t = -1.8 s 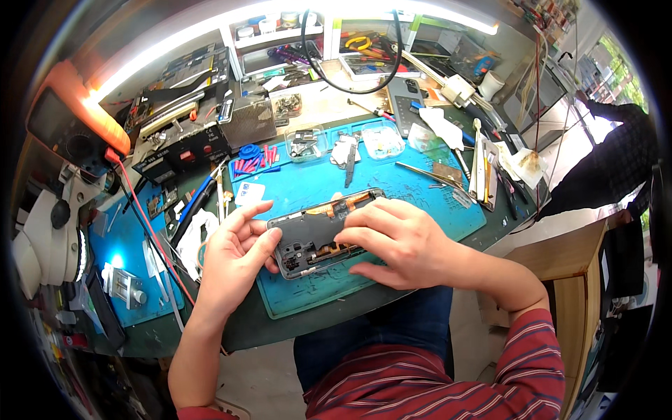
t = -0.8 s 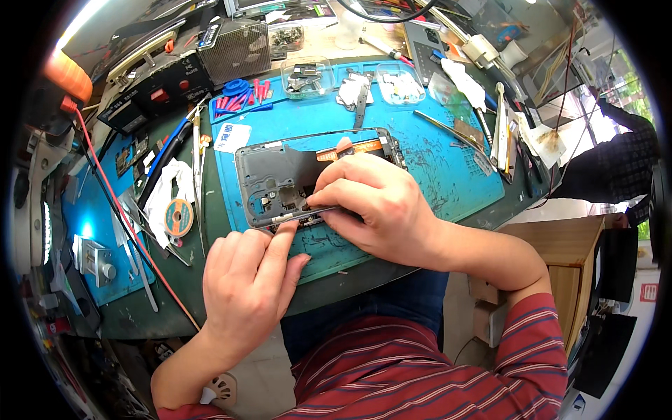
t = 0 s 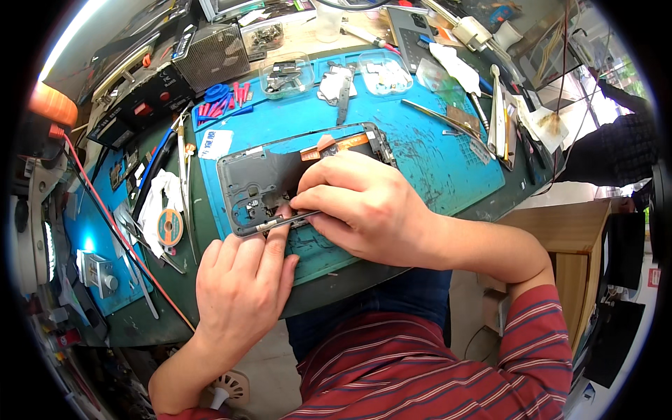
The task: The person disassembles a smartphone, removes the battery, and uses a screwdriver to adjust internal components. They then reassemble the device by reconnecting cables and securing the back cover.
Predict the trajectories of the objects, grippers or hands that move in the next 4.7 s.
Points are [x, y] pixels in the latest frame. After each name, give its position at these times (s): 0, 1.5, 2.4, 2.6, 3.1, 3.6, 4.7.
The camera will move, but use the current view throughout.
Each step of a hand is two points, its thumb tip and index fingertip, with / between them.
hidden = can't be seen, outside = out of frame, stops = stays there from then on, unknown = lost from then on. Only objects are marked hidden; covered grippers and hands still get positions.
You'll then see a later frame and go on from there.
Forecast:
left hand: [289, 258]/[282, 218] [267, 259]/[273, 219] [264, 258]/[268, 221] [265, 259]/[269, 220] [265, 256]/[273, 218] [265, 261]/[268, 220] [261, 258]/[274, 220]
right hand: [313, 215]/[310, 207] [319, 212]/[319, 204] [318, 214]/[323, 208] [318, 214]/[325, 208] [320, 212]/[325, 205] [321, 212]/[327, 207] [318, 213]/[315, 204]

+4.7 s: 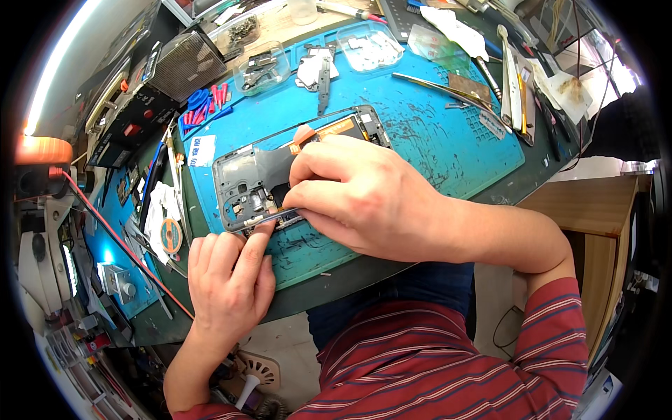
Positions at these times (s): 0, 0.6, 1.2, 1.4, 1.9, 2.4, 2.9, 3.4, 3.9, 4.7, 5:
right hand: [309, 210]/[302, 202] [309, 210]/[301, 202] [310, 209]/[316, 205] [314, 212]/[316, 205] [320, 211]/[309, 204] stops

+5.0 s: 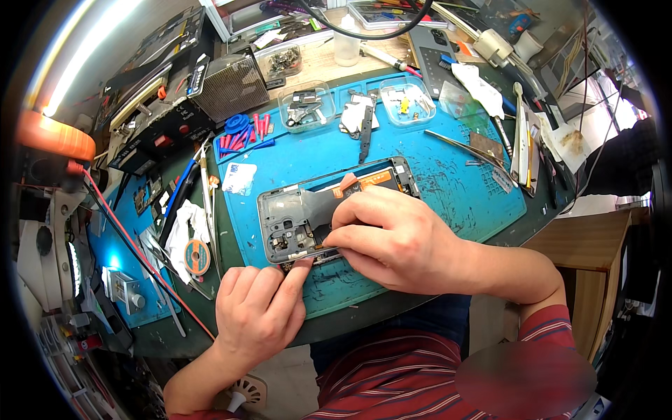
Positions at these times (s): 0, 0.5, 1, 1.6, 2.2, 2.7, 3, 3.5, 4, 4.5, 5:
black phone midframe cover: [334, 211] [335, 212] [339, 210] [345, 193] [348, 284] [357, 290] stops
small bracket with yellow tape: [404, 106] [404, 106] [404, 106] hidden hidden [397, 107] [398, 105] [360, 190] [288, 220] [315, 248] [318, 249]
left hand: [288, 291]/[304, 258] [289, 292]/[305, 258] [294, 285]/[308, 252] [296, 275]/[310, 247] [286, 337]/[280, 332] [245, 326]/[237, 272] [237, 296]/[230, 250] [283, 226]/[295, 197] [285, 230]/[283, 209] [258, 248]/[257, 228] [290, 282]/[290, 265]
right hand: [347, 251]/[344, 244] [348, 252]/[342, 243] [381, 182]/[379, 161] [376, 150]/[381, 141] [423, 275]/[416, 268] [409, 104]/[406, 95] [405, 107]/[403, 97] [391, 180]/[375, 176] [310, 222]/[296, 210] [333, 235]/[316, 234] [340, 230]/[315, 236]

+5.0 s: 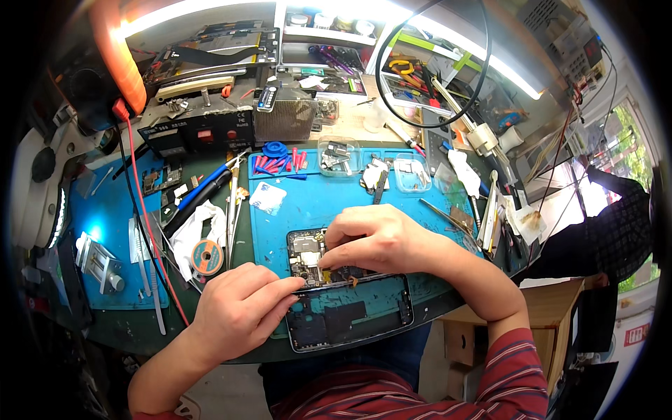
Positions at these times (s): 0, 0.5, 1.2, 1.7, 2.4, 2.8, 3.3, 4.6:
left hand: [291, 300]/[299, 284] [308, 327]/[318, 284] [314, 334]/[320, 281] [315, 334]/[320, 282] [312, 334]/[319, 284] [310, 333]/[317, 282] [293, 308]/[281, 257] [322, 277]/[334, 257]
right hand: [342, 263]/[323, 264] [339, 265]/[328, 266] [355, 267]/[330, 261] [358, 277]/[336, 267] [356, 276]/[338, 267] [355, 276]/[332, 267] [433, 182]/[434, 177] [335, 264]/[324, 270]

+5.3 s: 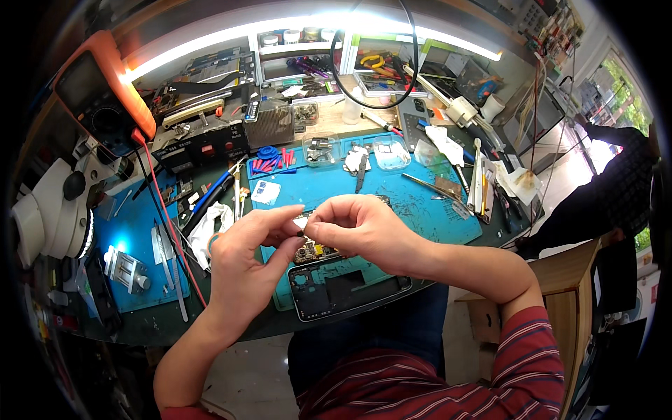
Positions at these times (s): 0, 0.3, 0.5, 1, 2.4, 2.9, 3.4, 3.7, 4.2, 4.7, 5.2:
small silver metal bracket: [301, 225] [303, 235] [304, 236] [308, 234] [301, 266] [307, 256] [311, 252] [317, 239] [312, 242] [315, 230] [315, 231]
left hand: [298, 240]/[299, 219] [296, 246]/[293, 235] [300, 247]/[297, 238] [302, 252]/[301, 234] [296, 274]/[293, 263] [298, 268]/[299, 257] [294, 266]/[302, 245] [289, 259]/[292, 240] [300, 261]/[305, 224] [304, 254]/[309, 229] [304, 254]/[312, 228]
right hand: [307, 229]/[305, 235] [309, 237]/[308, 235] [314, 241]/[312, 233] [320, 245]/[313, 236] [318, 273]/[316, 265] [319, 263]/[315, 250] [319, 255]/[320, 248] [326, 241]/[327, 232] [322, 251]/[323, 242] [328, 231]/[332, 220] [329, 227]/[334, 220]

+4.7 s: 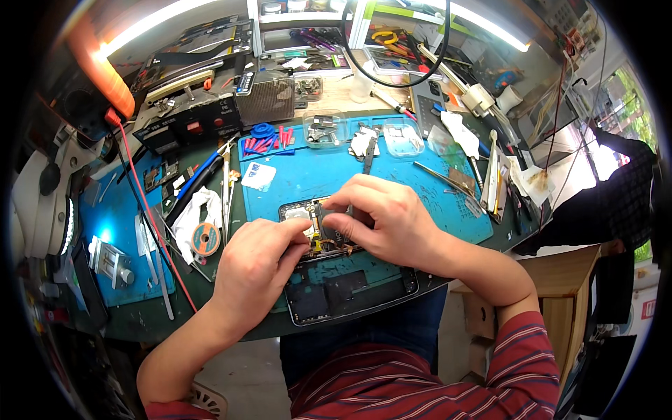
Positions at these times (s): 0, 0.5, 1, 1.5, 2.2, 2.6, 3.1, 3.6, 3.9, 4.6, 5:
small silver metal bracket: [314, 222] [314, 223] [314, 223] [313, 228] [304, 244] stops
left hand: [301, 248]/[307, 222] [300, 248]/[311, 220] [300, 250]/[310, 219] [300, 250]/[311, 220] [286, 262]/[295, 243] [302, 288]/[300, 248] [302, 288]/[301, 246] [300, 288]/[301, 245] [302, 287]/[298, 247] [295, 282]/[297, 249] [298, 283]/[300, 250]
right hand: [328, 224]/[334, 211] [331, 219]/[336, 211] [332, 220]/[336, 213] [330, 236]/[328, 227] [333, 251]/[317, 242] [335, 252]/[320, 244] [334, 253]/[324, 244] [334, 253]/[324, 244] [332, 253]/[319, 245] [332, 253]/[323, 244] [372, 231]/[359, 218]

